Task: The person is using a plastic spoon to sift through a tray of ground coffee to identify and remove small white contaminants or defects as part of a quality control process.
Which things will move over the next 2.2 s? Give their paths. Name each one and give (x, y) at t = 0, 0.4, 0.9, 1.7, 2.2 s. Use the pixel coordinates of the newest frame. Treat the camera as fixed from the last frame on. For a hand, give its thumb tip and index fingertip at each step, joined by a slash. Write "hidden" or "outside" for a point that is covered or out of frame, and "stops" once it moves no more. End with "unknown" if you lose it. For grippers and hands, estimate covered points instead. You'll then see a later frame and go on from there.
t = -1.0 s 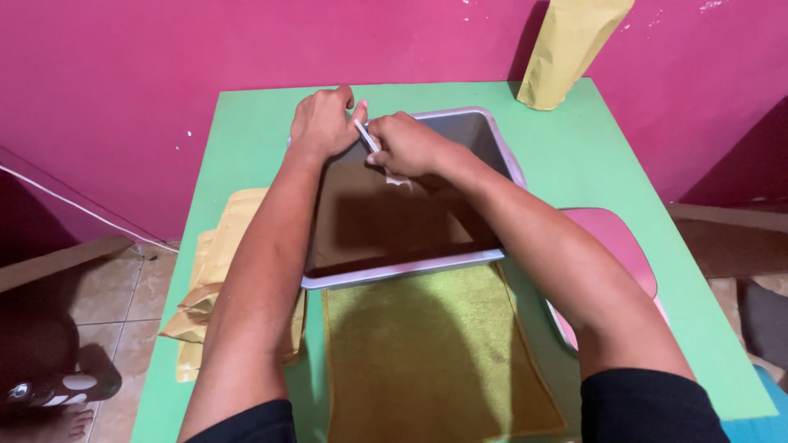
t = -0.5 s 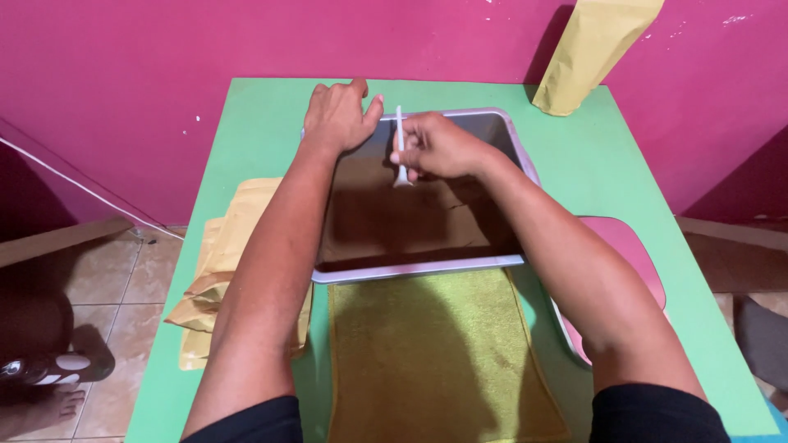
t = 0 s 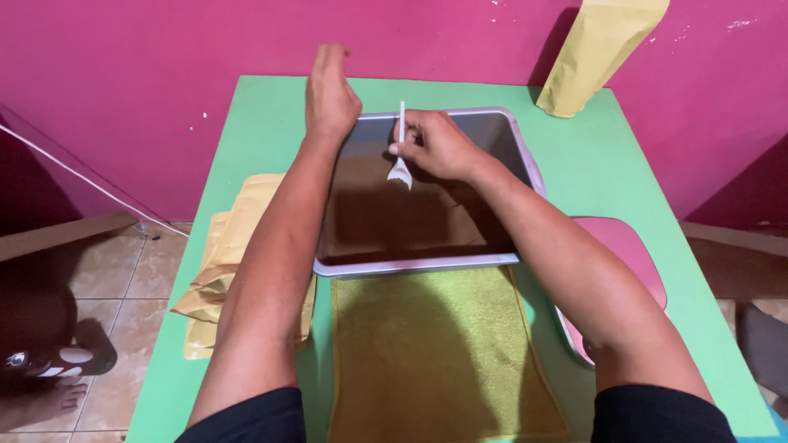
left hand: (336, 82)/(349, 55) (351, 90)/(358, 83) (375, 88)/(361, 105) stops
right hand: (390, 147)/(401, 144) (385, 141)/(396, 141) (375, 159)/(381, 160) (401, 154)/(412, 160) (388, 140)/(394, 152)

